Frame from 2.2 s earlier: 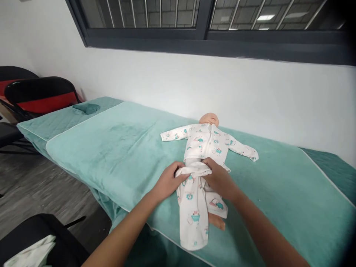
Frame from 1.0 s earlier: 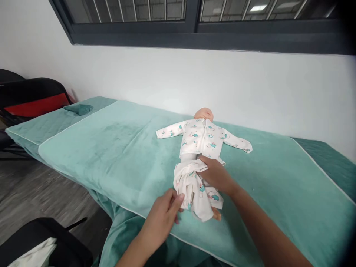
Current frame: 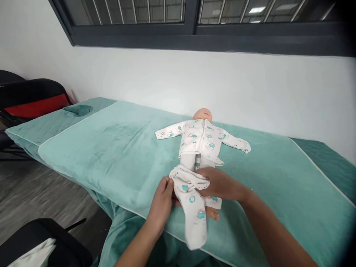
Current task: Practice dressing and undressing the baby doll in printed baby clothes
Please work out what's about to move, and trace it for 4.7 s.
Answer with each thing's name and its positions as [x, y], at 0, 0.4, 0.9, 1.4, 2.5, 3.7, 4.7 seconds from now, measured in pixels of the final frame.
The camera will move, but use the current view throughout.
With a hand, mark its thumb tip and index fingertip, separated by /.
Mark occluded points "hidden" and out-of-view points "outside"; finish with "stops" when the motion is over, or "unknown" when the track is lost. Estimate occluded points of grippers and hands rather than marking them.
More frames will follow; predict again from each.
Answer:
white baby pants with teal print: [193, 199] [194, 199] [187, 186] [188, 185] [195, 184] [195, 183] [194, 166]
white baby shirt with teal print: [201, 139] [201, 139] [201, 139] [201, 139] [202, 134] [199, 130] [199, 130]
baby doll: [199, 151] [199, 152] [200, 148] [200, 148] [200, 148] [200, 148] [199, 141]
left hand: [176, 178]/[178, 185] [191, 204]/[188, 188] [173, 159]/[173, 158] [176, 169]/[174, 175] [196, 143]/[197, 138] [186, 165]/[186, 167] [187, 132]/[184, 137]
right hand: [196, 190]/[199, 186] [193, 185]/[199, 186] [197, 168]/[199, 172] [197, 165]/[197, 167] [203, 149]/[207, 147] [219, 160]/[221, 164] [216, 141]/[215, 141]

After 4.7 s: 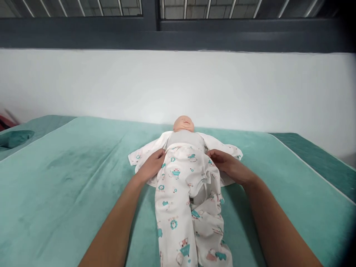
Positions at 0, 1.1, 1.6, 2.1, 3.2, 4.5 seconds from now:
white baby pants with teal print: [186, 202] [185, 196] [189, 196] [186, 204] [187, 193] [187, 208]
white baby shirt with teal print: [185, 147] [185, 147] [185, 147] [185, 147] [185, 147] [182, 154]
right hand: [208, 163]/[206, 160] [202, 154]/[200, 154] [203, 155]/[204, 152] [202, 154]/[204, 155] [198, 136]/[199, 137] [207, 137]/[207, 147]

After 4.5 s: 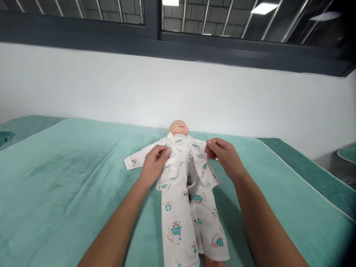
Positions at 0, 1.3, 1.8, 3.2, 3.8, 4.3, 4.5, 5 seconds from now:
left hand: [169, 150]/[171, 152] [183, 166]/[186, 168] [179, 173]/[169, 183] [181, 133]/[180, 134] [183, 134]/[179, 131] [180, 139]/[180, 140] [184, 143]/[183, 147] [186, 141]/[186, 145]
right hand: [207, 142]/[206, 151] [176, 136]/[176, 137] [184, 134]/[186, 135] [183, 137]/[182, 135] [181, 142]/[181, 133] [189, 154]/[192, 152] [190, 154]/[193, 156] [193, 143]/[190, 147]

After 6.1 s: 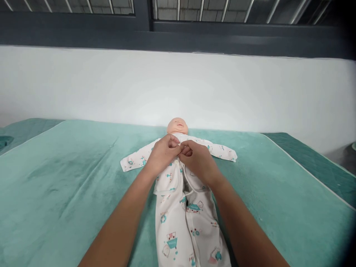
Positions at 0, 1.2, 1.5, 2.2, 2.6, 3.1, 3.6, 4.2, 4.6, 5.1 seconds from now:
white baby pants with teal print: [186, 222] [186, 222] [186, 222] [186, 222] [186, 222] [186, 222] [186, 222] [189, 222] [192, 233] [190, 235]
left hand: [182, 146]/[180, 144] [183, 160]/[177, 166] [186, 155]/[182, 164] [186, 155]/[183, 165] [186, 161]/[179, 166] [184, 160]/[177, 166] [157, 218]/[161, 221] outside outside [132, 210]/[130, 195]
right hand: [183, 154]/[180, 152] [191, 165]/[194, 171] [190, 161]/[190, 163] [188, 163]/[187, 159] [184, 168]/[185, 163] [191, 167]/[190, 160] [216, 216]/[214, 209] outside outside [236, 180]/[238, 174]

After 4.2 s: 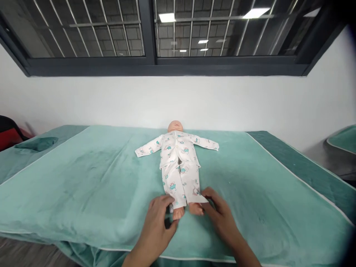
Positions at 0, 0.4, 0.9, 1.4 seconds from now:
left hand: [173, 215]/[176, 201] [164, 213]/[166, 213] [146, 174]/[144, 167] [135, 148]/[137, 141]
right hand: [202, 198]/[200, 200] [209, 214]/[210, 220] [214, 159]/[217, 156] [218, 144]/[219, 142]

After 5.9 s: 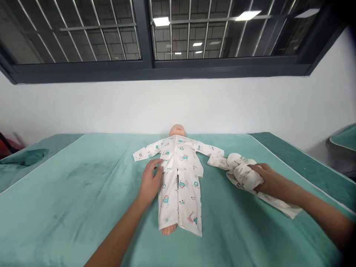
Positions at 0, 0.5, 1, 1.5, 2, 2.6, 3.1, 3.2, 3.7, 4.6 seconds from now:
left hand: [161, 167]/[164, 161] [171, 139]/[177, 136] [172, 139]/[178, 136] [174, 148]/[177, 144] [168, 144]/[169, 144] [172, 153]/[175, 151] [174, 153]/[175, 156] [174, 153]/[175, 156] [172, 148]/[173, 152] [163, 147]/[166, 142]
right hand: [251, 184]/[250, 166] [174, 136]/[177, 138] [182, 135]/[183, 138] [175, 147]/[180, 150] [180, 147]/[181, 150] [174, 157]/[179, 157] [179, 156]/[179, 160] [179, 155]/[178, 159] [178, 153]/[178, 155] [186, 147]/[183, 141]

